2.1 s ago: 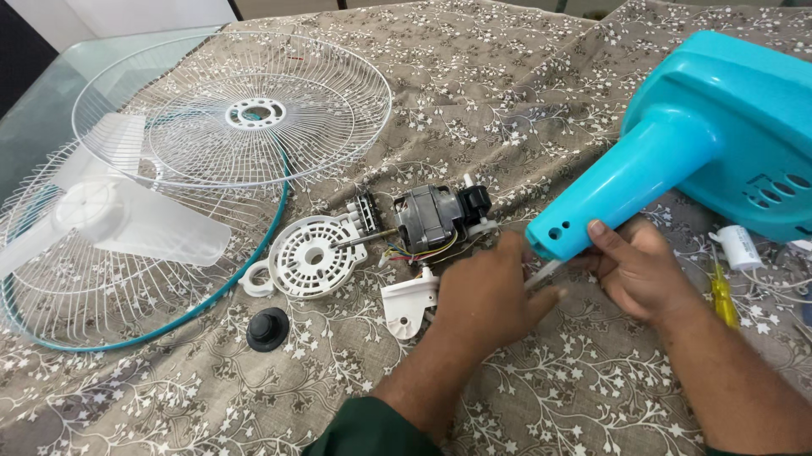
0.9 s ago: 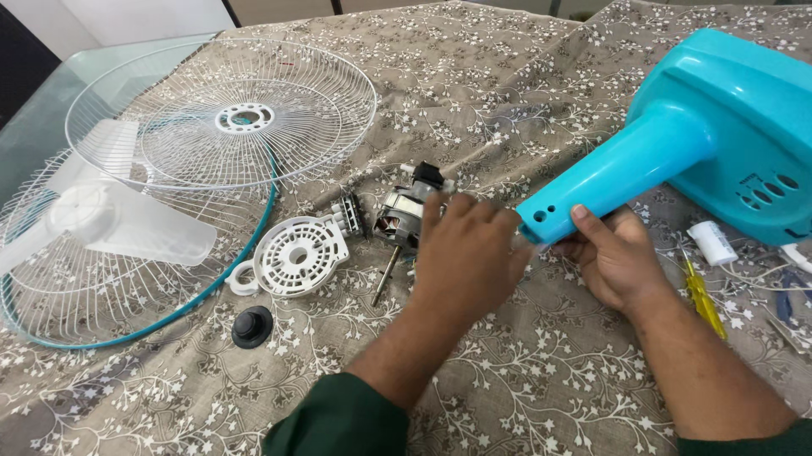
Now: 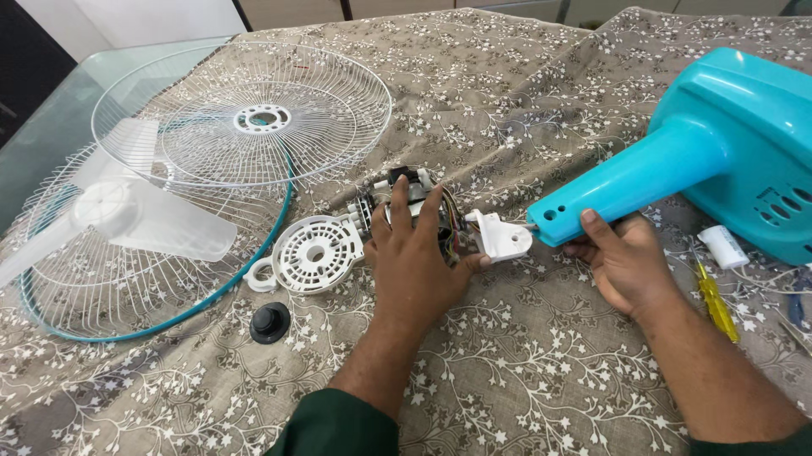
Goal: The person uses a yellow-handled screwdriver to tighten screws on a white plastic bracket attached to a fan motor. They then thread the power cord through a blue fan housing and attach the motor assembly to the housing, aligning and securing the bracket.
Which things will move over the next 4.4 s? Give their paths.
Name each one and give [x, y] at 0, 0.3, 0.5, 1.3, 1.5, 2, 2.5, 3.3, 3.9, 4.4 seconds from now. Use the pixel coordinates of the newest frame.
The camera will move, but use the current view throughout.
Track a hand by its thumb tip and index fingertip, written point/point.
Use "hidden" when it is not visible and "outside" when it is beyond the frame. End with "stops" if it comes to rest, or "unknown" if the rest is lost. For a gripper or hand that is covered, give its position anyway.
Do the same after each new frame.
blue fan base housing: [713, 147] [709, 151] [698, 149] [691, 151] [692, 152] [686, 156] [674, 151] [673, 138] stops
fan motor with white bracket: [412, 215] [409, 214] [410, 214] [407, 210] [406, 210] [408, 211] [406, 202] [402, 199] [403, 204] [399, 213]
left hand: [487, 264]/[437, 189] [482, 254]/[431, 188] [484, 253]/[432, 186] [487, 246]/[423, 185] [484, 248]/[423, 185] [486, 248]/[422, 187] [485, 259]/[462, 178] [483, 245]/[476, 190] [484, 252]/[477, 196] [491, 268]/[479, 194]
right hand: [586, 211]/[584, 200] [579, 206]/[572, 201] [568, 201]/[565, 194] [573, 202]/[569, 196] [570, 207]/[565, 199] [552, 215]/[552, 203] [551, 214]/[546, 204] [623, 164]/[606, 154] [623, 173]/[603, 163] [632, 177]/[615, 160]

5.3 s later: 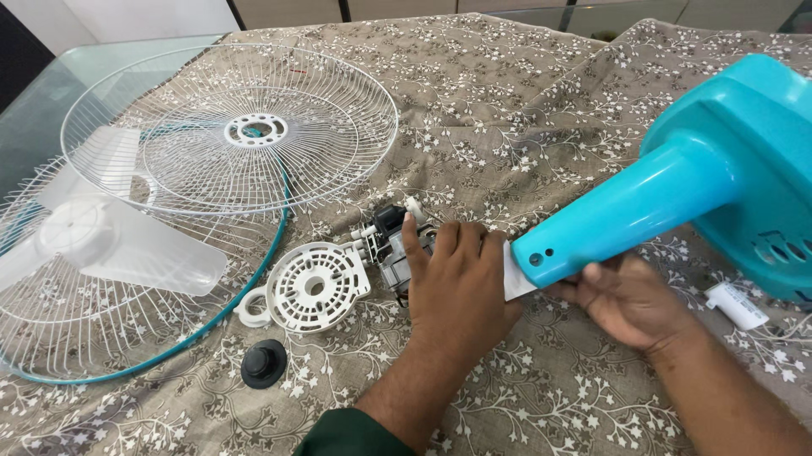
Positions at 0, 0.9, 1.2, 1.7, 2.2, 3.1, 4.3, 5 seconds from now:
blue fan base housing: [717, 167] [702, 155] [698, 149] [719, 165] [715, 166] [744, 167] [728, 178] [737, 178]
left hand: [508, 308]/[492, 242] [515, 306]/[494, 232] [513, 303]/[495, 235] [512, 296]/[493, 233] [517, 300]/[496, 227] [510, 304]/[529, 243] [535, 319]/[507, 254] [530, 293]/[516, 246]
right hand: [596, 262]/[573, 230] [564, 270]/[553, 245] [565, 270]/[556, 242] [553, 271]/[549, 249] [547, 265]/[537, 248] [634, 215]/[612, 201] [593, 233]/[573, 217] [605, 228]/[591, 217]

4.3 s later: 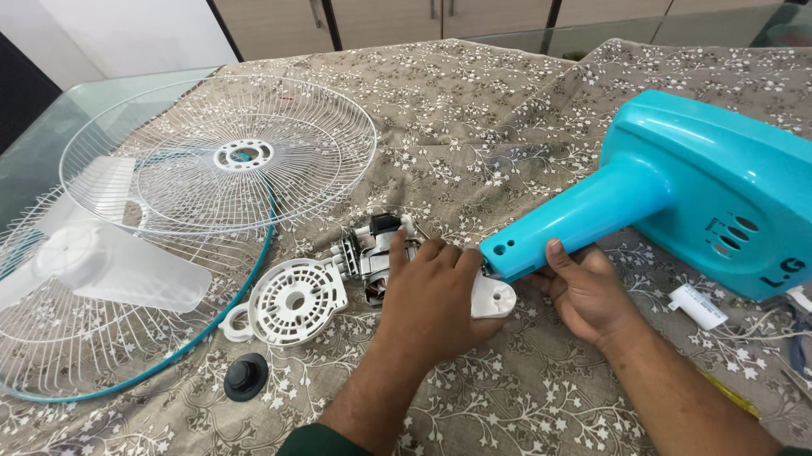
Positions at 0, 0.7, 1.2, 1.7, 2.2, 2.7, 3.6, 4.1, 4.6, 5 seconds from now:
blue fan base housing: [670, 185] [678, 185] [670, 185] [675, 190] [677, 189] [676, 189] [692, 194] [678, 193] [639, 143] [645, 148]
left hand: [502, 322]/[474, 263] [496, 298]/[481, 255] [500, 301]/[478, 248] [501, 309]/[483, 261] [500, 313]/[495, 272] [497, 326]/[482, 273] [516, 317]/[474, 256] [512, 327]/[488, 264] [515, 328]/[493, 275] [517, 329]/[493, 275]
right hand: [555, 240]/[539, 227] [566, 236]/[555, 226] [564, 239]/[548, 232] [565, 238]/[543, 230] [553, 248]/[540, 231] [513, 284]/[509, 254] [523, 282]/[519, 253] [547, 278]/[531, 246] [570, 245]/[536, 240] [584, 238]/[543, 241]

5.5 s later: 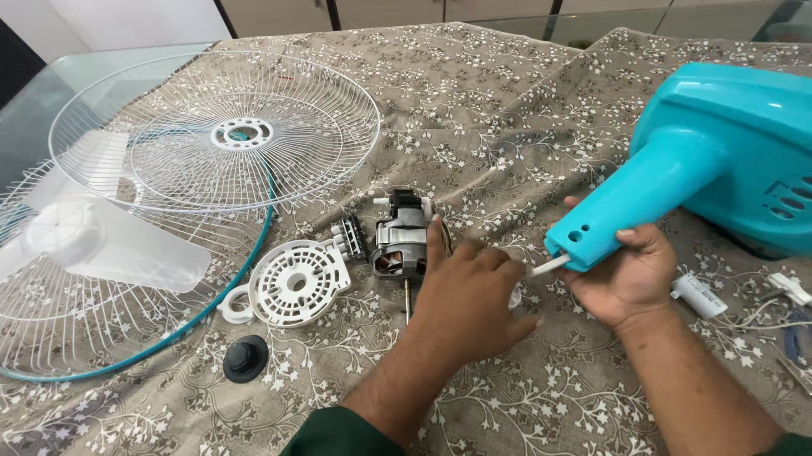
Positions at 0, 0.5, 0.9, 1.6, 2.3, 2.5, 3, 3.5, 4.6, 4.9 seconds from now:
blue fan base housing: [704, 158] [743, 154] [771, 149] [788, 140] [780, 140] [781, 140] [789, 144] [753, 148] [681, 97] [655, 98]
white power cord: [548, 266] [556, 263] [574, 228] [571, 211] [569, 215] [570, 216] [572, 217] [558, 224] [588, 257] [582, 271]
left hand: [529, 324]/[521, 266] [529, 284]/[527, 271] [533, 249]/[516, 252] [524, 251]/[516, 255] [523, 256]/[518, 260] [527, 256]/[522, 260] [524, 255]/[518, 263] [530, 255]/[524, 263] [574, 273]/[570, 303] [580, 290]/[584, 311]
right hand: [628, 230]/[588, 193] [627, 205]/[596, 200] [701, 194]/[652, 178] [739, 183]/[669, 169] [719, 185]/[659, 173] [712, 186]/[654, 174] [713, 187]/[658, 178] [670, 193]/[623, 184] [690, 186]/[602, 209] [638, 190]/[596, 224]

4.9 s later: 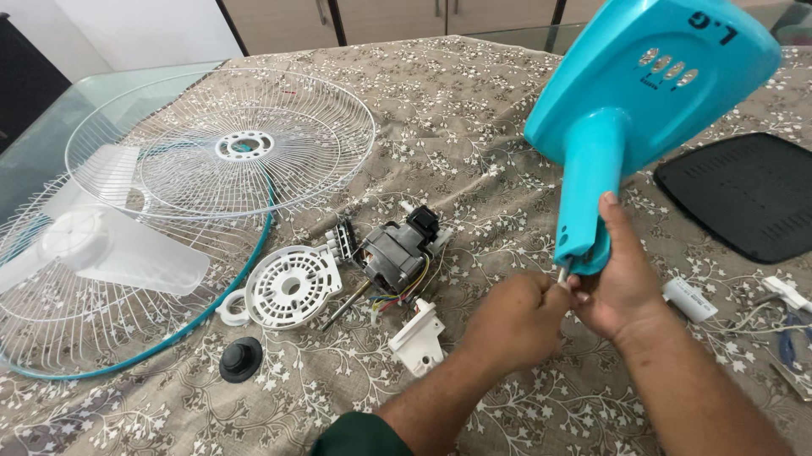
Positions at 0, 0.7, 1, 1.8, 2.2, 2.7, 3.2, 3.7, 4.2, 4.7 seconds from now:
blue fan base housing: [628, 108] [621, 118] [621, 117] [640, 123] [656, 142] [674, 175] [670, 174] [651, 192] [652, 197] [653, 202]
fan motor with white bracket: [398, 252] [398, 252] [398, 252] [398, 252] [398, 252] [394, 256] [390, 246] [372, 251] [376, 249] [383, 254]
white power cord: [563, 275] [560, 280] [566, 281] [558, 281] [520, 286] [511, 292] [500, 272] hidden hidden hidden
left hand: [560, 293]/[565, 313] [561, 282]/[580, 314] [567, 290]/[581, 318] [561, 282]/[565, 302] [531, 318]/[506, 329] [478, 324]/[467, 314] [453, 330]/[455, 239] [466, 307]/[450, 239] [481, 297]/[460, 228] [436, 276]/[379, 221]
right hand: [616, 196]/[579, 230] [597, 205]/[562, 241] [603, 204]/[569, 240] [608, 215]/[561, 235] [588, 225]/[557, 228] [580, 238]/[559, 229] [573, 239]/[556, 231] [549, 252]/[538, 242] stops

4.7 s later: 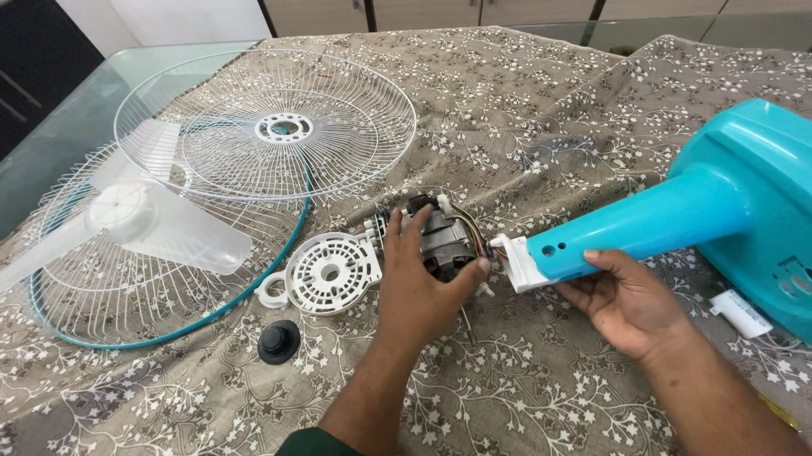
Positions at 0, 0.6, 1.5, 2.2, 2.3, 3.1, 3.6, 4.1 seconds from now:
blue fan base housing: [728, 203] [742, 217] [632, 417] [632, 417] [632, 417] [795, 249] [770, 204] [760, 197]
fan motor with white bracket: [438, 239] [440, 235] [378, 314] [378, 314] [378, 314] [455, 272] [455, 243] [462, 243]
left hand: [481, 266]/[423, 208] [476, 254]/[429, 210] [319, 341]/[290, 307] [318, 359]/[287, 320] [359, 355]/[338, 319] [500, 316]/[401, 258] [472, 283]/[401, 235] [471, 285]/[408, 243]
right hand: [590, 253]/[581, 243] [589, 254]/[582, 245] [377, 410]/[389, 387] [374, 446]/[364, 368] [399, 447]/[388, 374] outside [799, 287]/outside [755, 364]/[802, 330]

